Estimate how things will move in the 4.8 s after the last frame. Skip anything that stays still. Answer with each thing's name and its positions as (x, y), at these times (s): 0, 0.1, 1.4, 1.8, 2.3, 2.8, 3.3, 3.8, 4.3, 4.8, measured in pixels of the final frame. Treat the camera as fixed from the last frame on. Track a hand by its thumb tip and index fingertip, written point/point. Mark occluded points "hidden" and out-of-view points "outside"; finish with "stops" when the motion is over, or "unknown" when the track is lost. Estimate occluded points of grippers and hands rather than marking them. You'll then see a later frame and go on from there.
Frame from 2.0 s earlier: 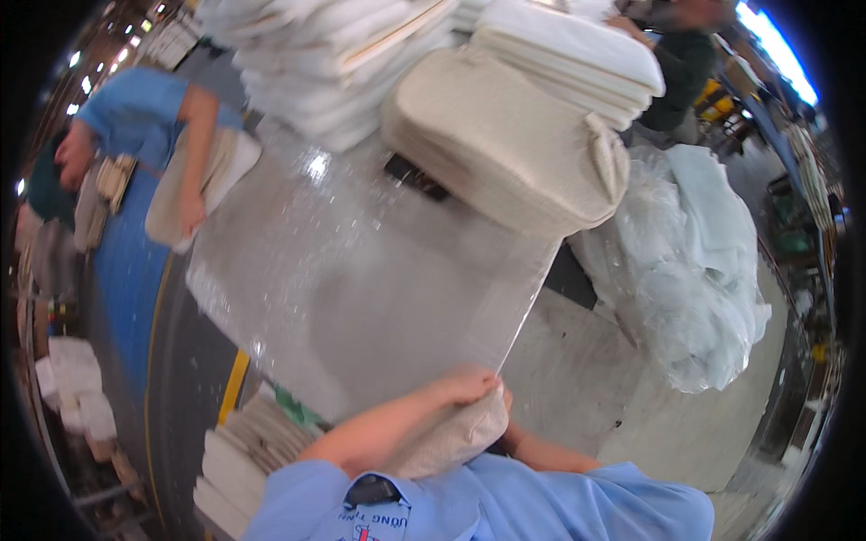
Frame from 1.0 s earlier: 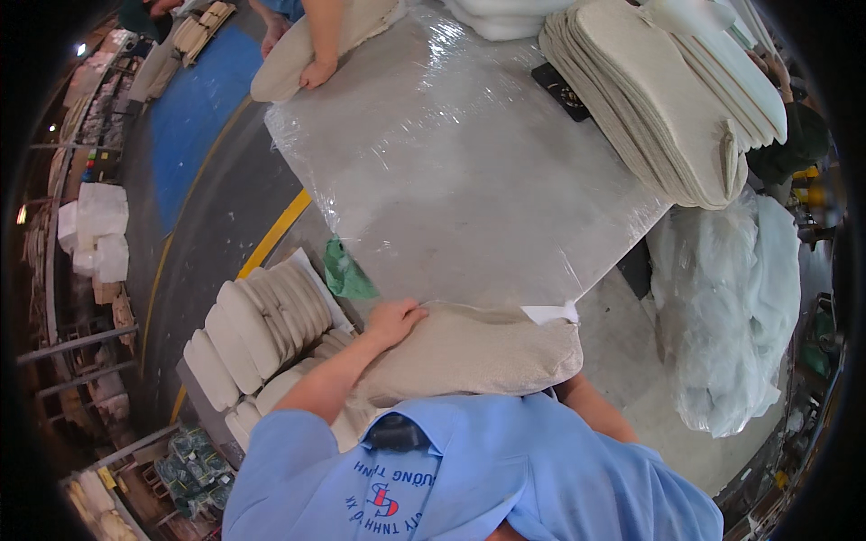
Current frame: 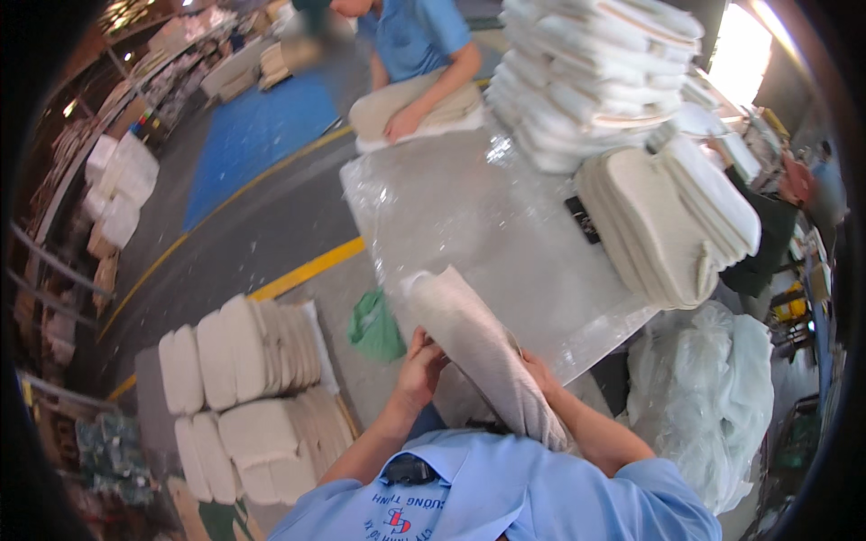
beige fabric-covered cushion: (484, 357) (529, 334) (494, 388) (502, 394) (502, 422) (501, 422) (493, 431) (493, 434) (493, 439) (493, 442)
left hand: (440, 343)/(440, 324) (495, 320)/(484, 296) (535, 377)/(526, 382) (545, 367)/(534, 375) (565, 380)/(553, 378) (571, 392)/(560, 389) (566, 418)/(556, 410) (558, 419)/(546, 418) (559, 431)/(547, 429) (553, 427)/(544, 425)
right hand: (508, 354)/(505, 354) (533, 342)/(524, 335) (554, 420)/(546, 405) (570, 412)/(556, 392) (535, 421)/(525, 407) (542, 424)/(533, 424) (564, 426)/(559, 431) (559, 421)/(557, 426) (560, 431)/(552, 436) (550, 431)/(547, 436)

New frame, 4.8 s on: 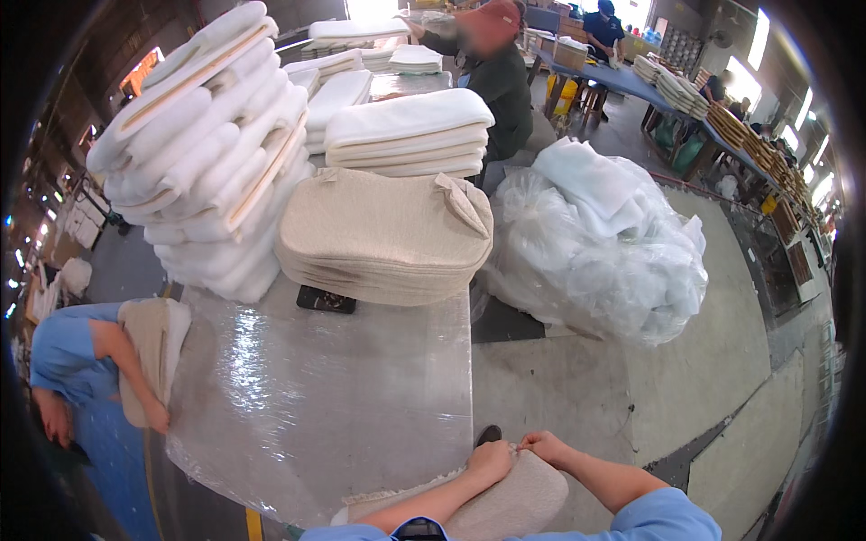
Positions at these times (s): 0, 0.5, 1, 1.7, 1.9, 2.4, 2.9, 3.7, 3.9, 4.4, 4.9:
beige fabric-covered cushion: (490, 509) (490, 515) (491, 507) (479, 512) (466, 510) (433, 500) (408, 473) (397, 495) (411, 499) (450, 495) (442, 498)
left hand: (509, 449)/(503, 452) (508, 456)/(501, 456) (507, 454)/(501, 451) (538, 457)/(538, 460) (523, 457)/(529, 454) (339, 521)/(336, 507) (259, 484)/(286, 450) (357, 531)/(337, 491) outside/(359, 507) (438, 537)/(439, 503) (499, 455)/(479, 449)
right hand: (514, 450)/(517, 454) (504, 466)/(497, 469) (501, 463)/(492, 469) (494, 465)/(484, 473) (491, 460)/(479, 466) (482, 453)/(489, 447) (499, 446)/(490, 429) (488, 441)/(498, 424) (477, 455)/(481, 452) (475, 469)/(477, 470) (482, 467)/(478, 468)

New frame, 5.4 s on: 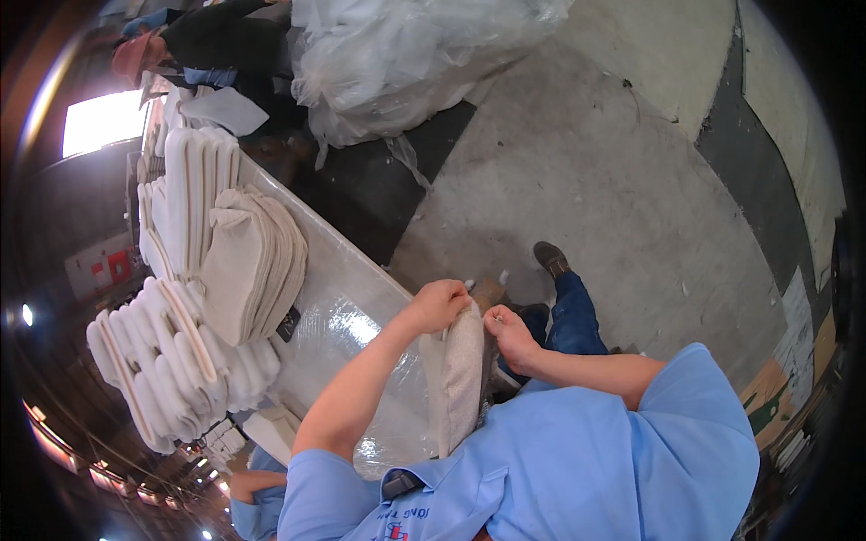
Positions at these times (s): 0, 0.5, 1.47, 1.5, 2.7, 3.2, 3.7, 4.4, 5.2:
beige fabric-covered cushion: (457, 379) (458, 374) (479, 370) (479, 369) (517, 375) (510, 374) (510, 363) (538, 338) (542, 337)
left hand: (470, 298)/(462, 300) (480, 307)/(473, 305) (502, 294)/(495, 293) (499, 291)/(493, 291) (500, 283)/(497, 300) (517, 294)/(511, 309) (523, 295)/(515, 309) (499, 284)/(507, 292) (503, 287)/(508, 294)
right hand: (482, 316)/(481, 320) (488, 316)/(486, 320) (504, 298)/(498, 299) (503, 293)/(497, 296) (514, 269)/(498, 288) (519, 268)/(494, 288) (518, 266)/(498, 289) (521, 255)/(522, 274) (523, 264)/(527, 276)

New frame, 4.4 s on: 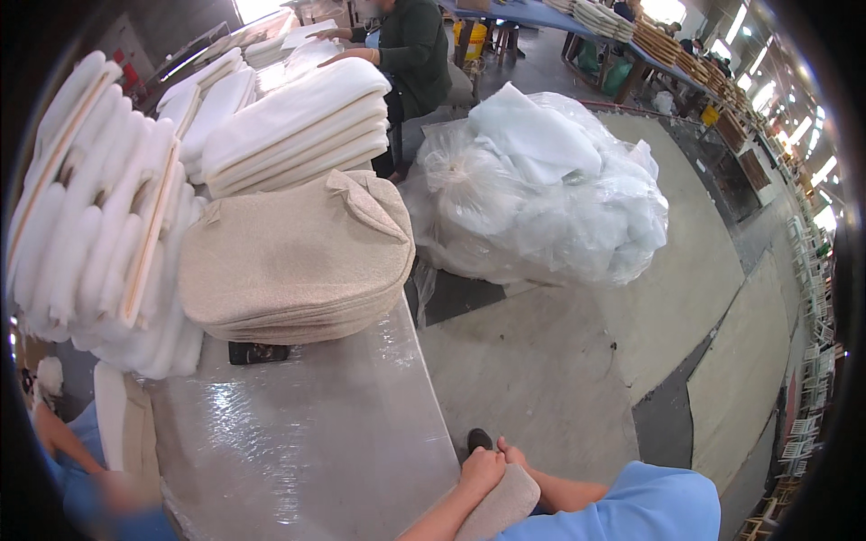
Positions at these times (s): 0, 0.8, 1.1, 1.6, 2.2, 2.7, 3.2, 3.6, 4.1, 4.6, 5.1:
beige fabric-covered cushion: (495, 506) (491, 506) (481, 507) (452, 502) (449, 512) (443, 509) (453, 513) (445, 515) (439, 511) (452, 514) (412, 523)
left hand: (504, 452)/(496, 461) (500, 455)/(491, 462) (500, 455)/(488, 457) (421, 496)/(417, 493) (398, 503)/(397, 508) (397, 526)/(394, 527) (388, 529)/(389, 535) outside outside outside outside
right hand: (501, 434)/(490, 450) (490, 442)/(484, 453) (485, 432)/(473, 446) (459, 420)/(460, 432) (425, 485)/(430, 470) (415, 477)/(421, 462) (426, 476)/(433, 462) (422, 478)/(427, 463) (449, 469)/(446, 433) (458, 480)/(477, 459) (451, 464)/(456, 469)

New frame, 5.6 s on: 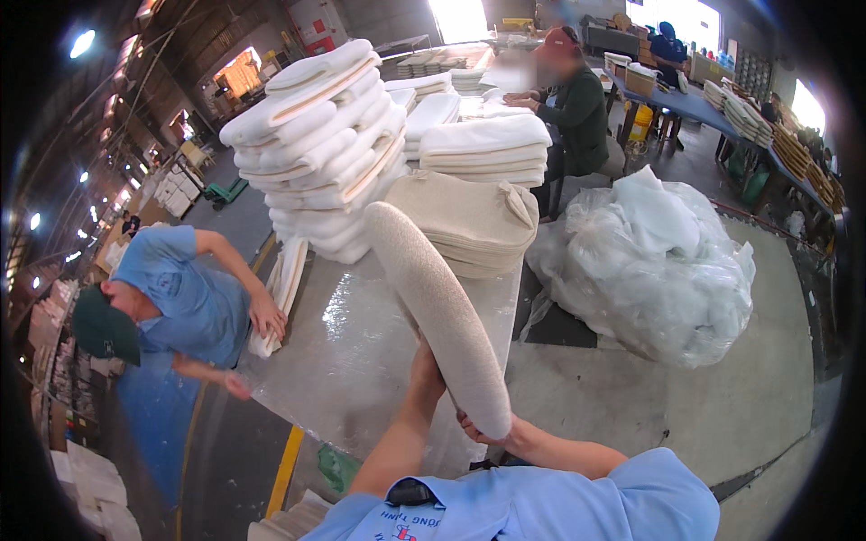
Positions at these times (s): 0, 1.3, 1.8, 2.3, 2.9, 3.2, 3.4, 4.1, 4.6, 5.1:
beige fabric-covered cushion: (440, 318) (441, 452) (442, 462) (438, 455) (436, 453) (442, 451) (439, 449) (445, 445) stops
left hand: (428, 328)/(450, 326) (434, 411)/(427, 418) (425, 415)/(418, 417) (416, 411)/(410, 404) (377, 468)/(361, 456) (380, 468)/(370, 455) (378, 453)/(371, 448) (381, 452)/(373, 459) (377, 446)/(373, 459) (378, 444)/(372, 461)
right hand: (472, 391)/(460, 404) (459, 415)/(464, 398) (442, 404)/(450, 404) (436, 406)/(444, 391) (487, 449)/(533, 412) (485, 445)/(535, 420) (482, 440)/(534, 421) (486, 433)/(535, 424) stops

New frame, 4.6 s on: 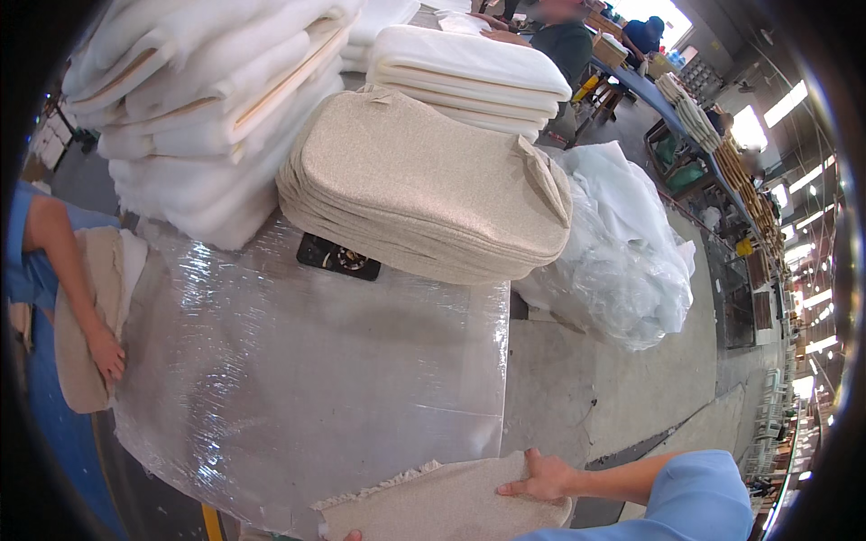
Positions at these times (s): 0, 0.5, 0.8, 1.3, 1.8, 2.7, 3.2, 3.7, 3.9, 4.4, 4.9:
beige fabric-covered cushion: (441, 504) (441, 501) (440, 502) (437, 504) (481, 474) (447, 501) (423, 514) (419, 499) (419, 494) (426, 517) (429, 518)
left hand: (358, 531)/(345, 530) (360, 530)/(347, 534) (356, 529)/(340, 534) (349, 516)/(340, 516) (287, 474)/(348, 414) outside/(392, 474) (326, 540)/(328, 526) (341, 522)/(324, 523) (342, 519)/(320, 519) (335, 521)/(326, 526) (341, 512)/(307, 487)
right hand: (498, 491)/(536, 460) (498, 490)/(535, 459) (497, 485)/(532, 458) (494, 461)/(514, 446) (542, 502)/(544, 464) (554, 460)/(535, 434) (511, 483)/(509, 449) (491, 502)/(503, 478) (483, 492)/(507, 476) (484, 472)/(511, 472) (479, 471)/(501, 461)

